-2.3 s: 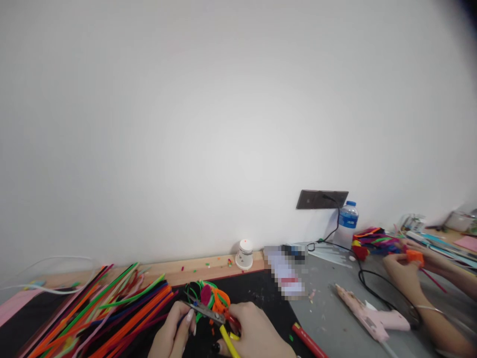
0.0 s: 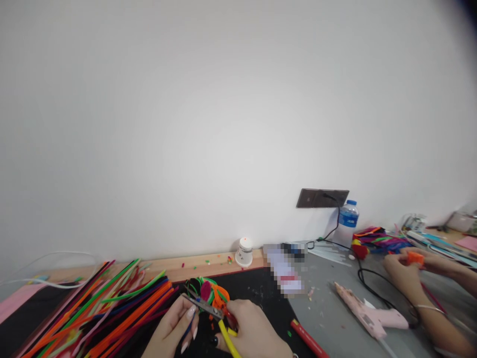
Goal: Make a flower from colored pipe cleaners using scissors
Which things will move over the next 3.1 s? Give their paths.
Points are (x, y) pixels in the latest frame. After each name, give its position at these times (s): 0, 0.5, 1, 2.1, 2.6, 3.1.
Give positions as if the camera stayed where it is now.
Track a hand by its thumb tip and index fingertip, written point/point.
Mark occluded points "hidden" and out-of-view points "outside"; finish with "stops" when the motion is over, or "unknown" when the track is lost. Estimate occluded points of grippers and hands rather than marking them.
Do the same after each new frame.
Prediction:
red and yellow handled scissors: (219, 318) (218, 318) (242, 291) stops
blue pipe cleaner petal: (183, 336) (186, 336) (201, 331) (222, 318) (221, 320) (218, 313)
left hand: (196, 306)/(196, 318) (198, 309)/(196, 325) (202, 309)/(202, 311) (215, 324)/(205, 343) unknown
right hand: (219, 344)/(230, 329) (227, 326)/(234, 331) (250, 295)/(248, 289) (218, 311)/(221, 330) (220, 311)/(220, 330) (224, 294)/(223, 304)

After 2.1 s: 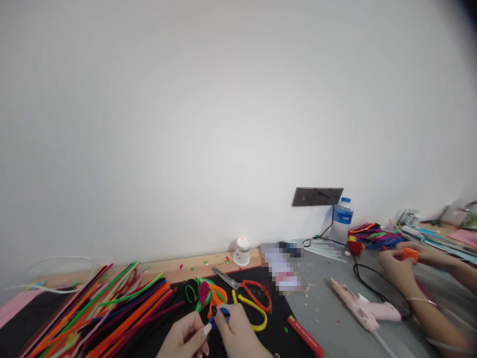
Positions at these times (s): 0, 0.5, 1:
right hand: (215, 310)/(219, 328) (217, 309)/(218, 328) (221, 293)/(220, 303)

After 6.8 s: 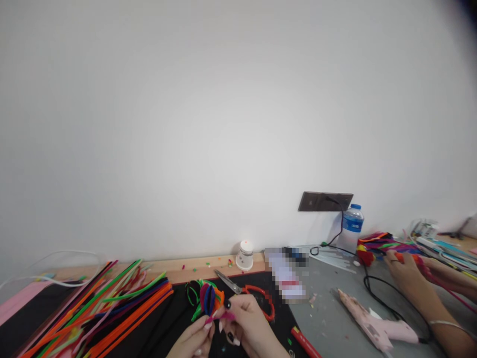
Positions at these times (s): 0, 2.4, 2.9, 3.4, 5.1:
magenta pipe cleaner: (219, 318) (212, 357) outside (168, 298) (190, 321)
right hand: (227, 303)/(218, 322) (220, 345)/outside (220, 342)/outside (222, 318)/(221, 339) (219, 335)/(212, 327)

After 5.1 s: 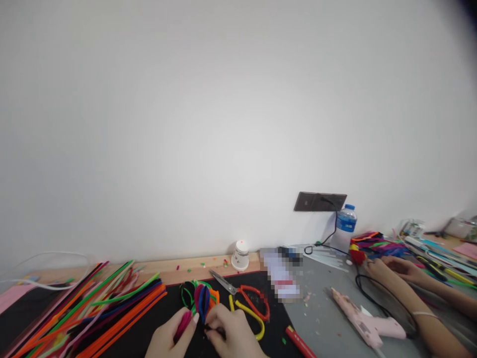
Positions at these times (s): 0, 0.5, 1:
right hand: (213, 337)/(206, 329) (209, 338)/(202, 329) (215, 329)/(212, 338)

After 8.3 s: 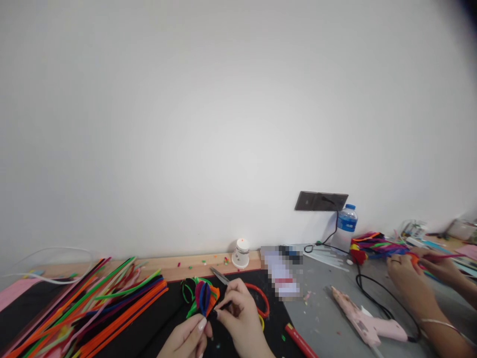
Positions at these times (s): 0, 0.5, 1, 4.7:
short black pipe cleaner piece: (217, 309) (214, 310) (215, 319) (210, 329)
left hand: (206, 317)/(209, 338) (207, 317)/(211, 336) (210, 323)/(209, 348) unknown
right hand: (218, 314)/(218, 313) (221, 312)/(220, 313) (213, 321)/(214, 321) (216, 329)/(218, 339)

